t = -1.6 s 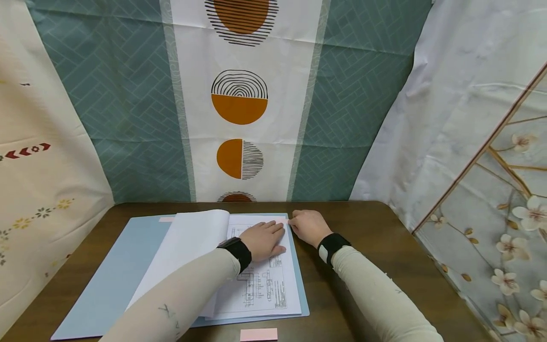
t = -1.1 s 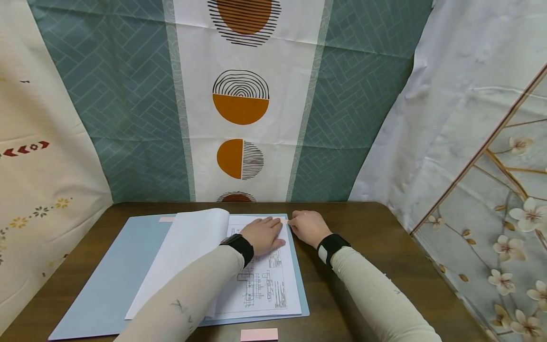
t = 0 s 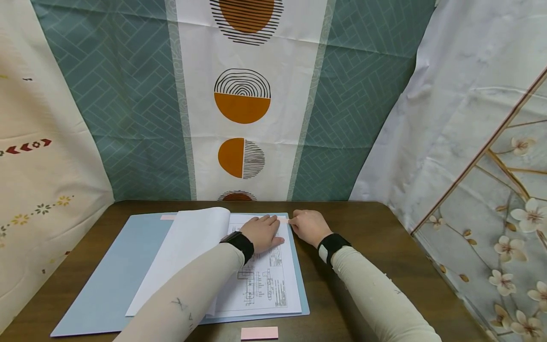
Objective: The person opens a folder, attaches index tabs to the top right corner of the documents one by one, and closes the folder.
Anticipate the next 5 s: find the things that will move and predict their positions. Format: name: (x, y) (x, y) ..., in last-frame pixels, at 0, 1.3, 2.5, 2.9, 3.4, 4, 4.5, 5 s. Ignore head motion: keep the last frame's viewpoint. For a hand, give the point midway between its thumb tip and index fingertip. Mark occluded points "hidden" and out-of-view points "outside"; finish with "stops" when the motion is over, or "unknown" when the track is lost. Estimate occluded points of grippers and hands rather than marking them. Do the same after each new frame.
technical drawing page: (260, 268) (260, 268) (260, 268) (260, 268) (260, 268) (261, 267) (262, 263) (265, 257)
left hand: (279, 232) (274, 255) (279, 304) (281, 309) (280, 309) (275, 302) (270, 289) (247, 277)
right hand: (288, 224) (291, 245) (296, 287) (298, 296) (300, 302) stops

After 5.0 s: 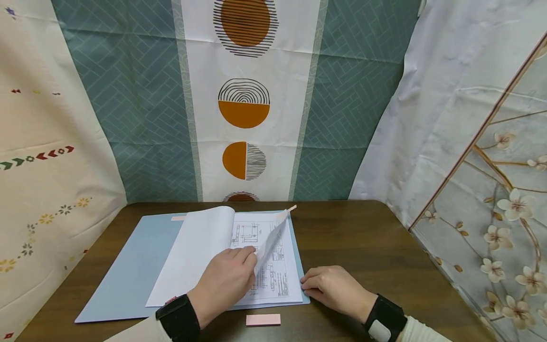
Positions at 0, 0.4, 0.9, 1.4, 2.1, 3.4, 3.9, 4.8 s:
technical drawing page: (265, 245) (237, 239) (203, 247) (199, 251) (194, 252) stops
single pink index tab: (290, 210) (236, 192) (177, 218) stops
left hand: (250, 268) (217, 268) (195, 283) (195, 281) (241, 282) (239, 284) (253, 297) (257, 324)

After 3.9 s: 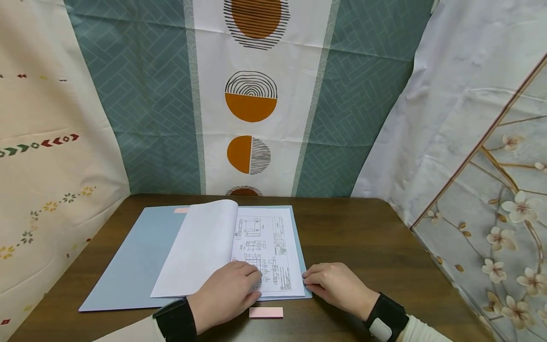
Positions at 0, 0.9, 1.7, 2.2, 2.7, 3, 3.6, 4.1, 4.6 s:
pink index tab pad: (266, 312) (266, 312) (269, 312) (269, 309) (270, 309) (269, 305) (268, 279) (267, 268) (265, 267)
left hand: (257, 290) (261, 317) (260, 319) (260, 312) (259, 317) (259, 309) (257, 285) (258, 274) (261, 274)
right hand: (303, 289) (303, 288) (303, 288) (303, 288) (303, 288) (302, 287) (293, 276) (277, 272) (274, 272)

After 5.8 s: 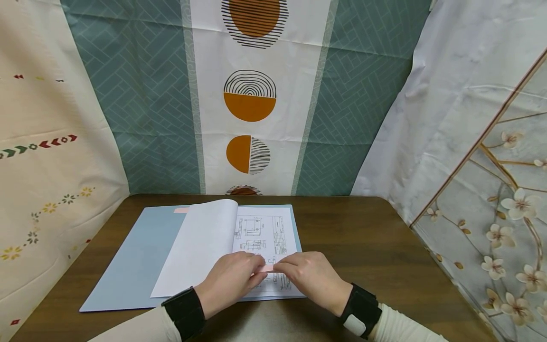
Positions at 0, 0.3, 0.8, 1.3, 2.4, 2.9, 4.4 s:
pink index tab pad: (267, 269) (267, 271) (269, 276) (269, 277) (272, 284) (268, 285) (274, 313)
single pink index tab: hidden hidden (268, 271) (270, 270) (272, 272) (280, 264) (287, 265)
left hand: (262, 276) (264, 276) (264, 280) (263, 281) (265, 289) (260, 289) (265, 319)
right hand: (275, 274) (276, 273) (274, 275) (273, 276) (279, 268) (286, 267) (295, 268)

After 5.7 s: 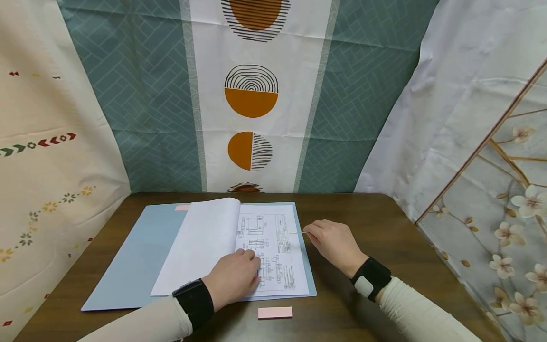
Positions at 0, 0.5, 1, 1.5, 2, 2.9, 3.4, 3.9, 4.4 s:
single pink index tab: (297, 233) (296, 217) (293, 207) (293, 205) (292, 209) stops
left hand: (255, 275) (256, 273) (257, 273) (258, 272) (258, 272) (259, 273) (258, 273) (258, 270) (265, 251)
right hand: (305, 236) (301, 218) (298, 209) (297, 205) (296, 207) (299, 211) stops

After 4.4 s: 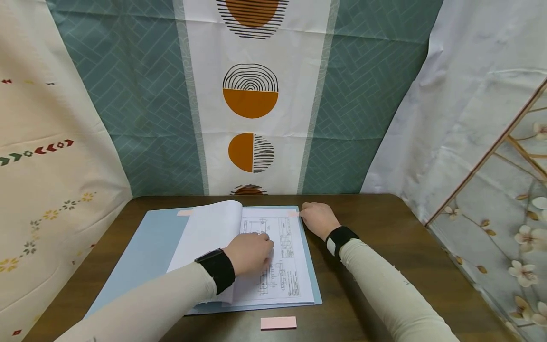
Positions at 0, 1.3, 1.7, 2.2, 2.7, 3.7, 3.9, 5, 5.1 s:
left hand: (267, 256) (293, 228) (289, 225) (295, 228) (290, 224) (282, 255) (281, 262) (280, 298) (280, 299)
right hand: (300, 218) (299, 217) (299, 217) (299, 217) (299, 217) (300, 224) (302, 231) (311, 281) (311, 283)

